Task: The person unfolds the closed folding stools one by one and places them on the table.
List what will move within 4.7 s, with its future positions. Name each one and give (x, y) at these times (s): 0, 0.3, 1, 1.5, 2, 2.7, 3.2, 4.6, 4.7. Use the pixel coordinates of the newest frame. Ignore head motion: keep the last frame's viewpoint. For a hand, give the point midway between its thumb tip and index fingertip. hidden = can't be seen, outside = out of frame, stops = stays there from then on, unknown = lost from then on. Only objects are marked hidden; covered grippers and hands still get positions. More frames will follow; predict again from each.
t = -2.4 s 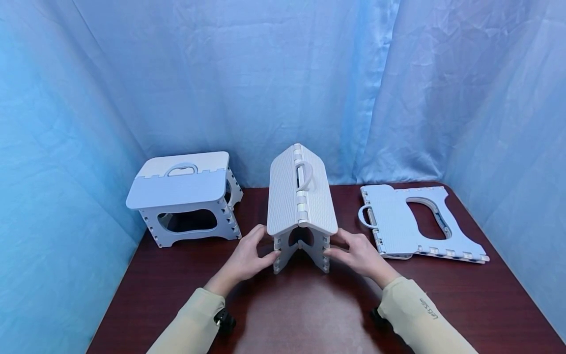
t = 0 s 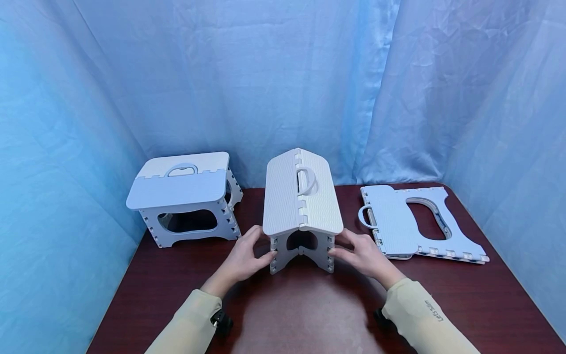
left hand: (277, 243) (276, 243) (275, 243) (275, 244) (258, 231) (281, 202) unknown
right hand: (330, 240) (330, 239) (331, 239) (332, 239) (349, 230) (330, 201) (316, 202) stops

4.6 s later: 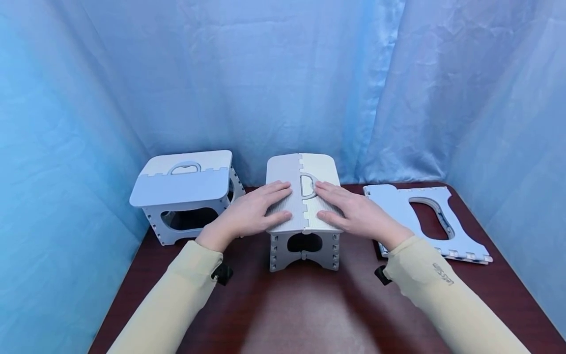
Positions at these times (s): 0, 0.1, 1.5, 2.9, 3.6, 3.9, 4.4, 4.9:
pale grey folding stool: (304, 208) (304, 208) (305, 207) (306, 207) (306, 203) (305, 201) (303, 199) (297, 198)
right hand: (318, 201) (317, 201) (280, 233) (292, 230) (306, 226) (312, 222) (319, 216) (324, 208)

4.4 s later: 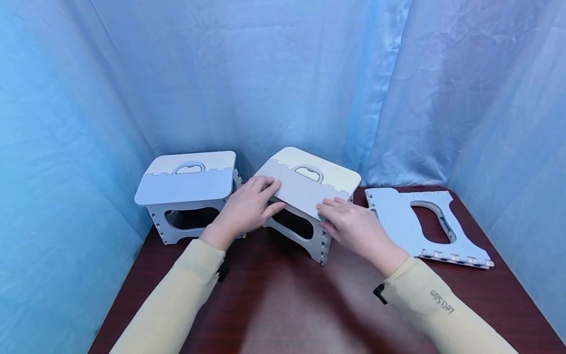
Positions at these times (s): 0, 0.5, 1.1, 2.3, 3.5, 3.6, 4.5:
pale grey folding stool: (305, 201) (300, 200) (294, 198) (277, 193) (273, 188) stops
left hand: (283, 194) (282, 198) (281, 202) (265, 197) (262, 190) stops
right hand: (321, 217) (326, 210) (328, 201) (312, 203) (309, 196) stops

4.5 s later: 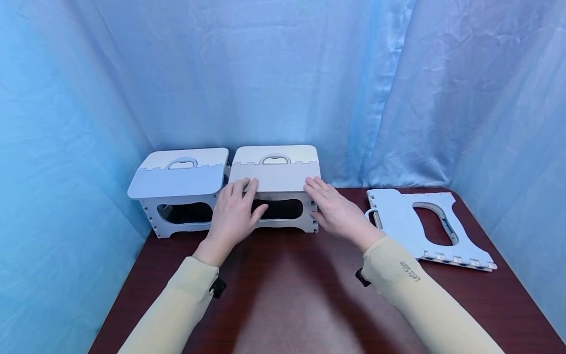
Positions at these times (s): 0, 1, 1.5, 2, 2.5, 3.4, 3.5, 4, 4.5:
light blue folding stool: (421, 229) (421, 229) (421, 229) (421, 229) (421, 228) (420, 229) (420, 228) (417, 233) (413, 238)
left hand: (263, 192) (274, 203) (288, 216) (292, 229) (298, 235) (308, 239) (309, 239) (315, 239) (323, 238)
right hand: (310, 200) (360, 210) (390, 226) (409, 242) (418, 246) (428, 252) (429, 252) (426, 258) (424, 263)

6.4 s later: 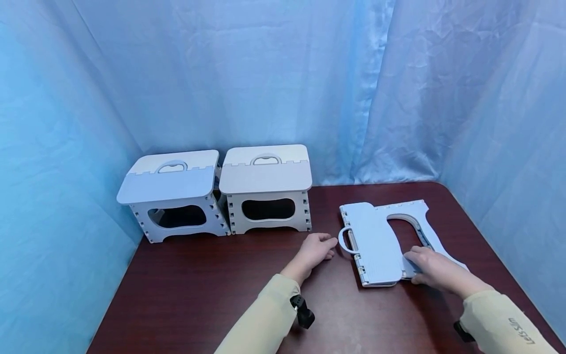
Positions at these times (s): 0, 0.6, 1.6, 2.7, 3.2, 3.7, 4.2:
light blue folding stool: (395, 243) (395, 244) (392, 246) (388, 242) (384, 240) (378, 240) (375, 240)
left hand: (335, 237) (341, 238) (340, 243) (348, 235) (348, 233) (345, 231) (344, 230)

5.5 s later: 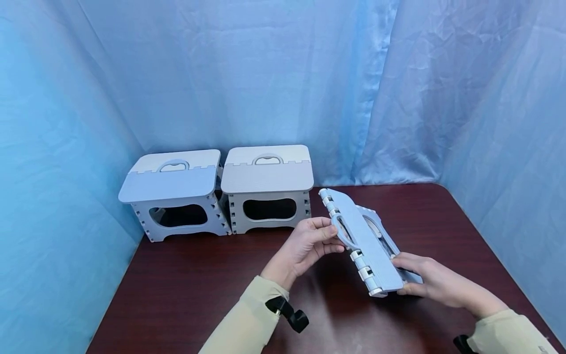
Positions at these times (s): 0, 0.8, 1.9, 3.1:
light blue folding stool: (368, 243) (366, 244) (361, 244) (356, 246)
left hand: (340, 228) (340, 227) (343, 218) (351, 212)
right hand: (389, 279) (387, 282) (381, 283) (375, 286)

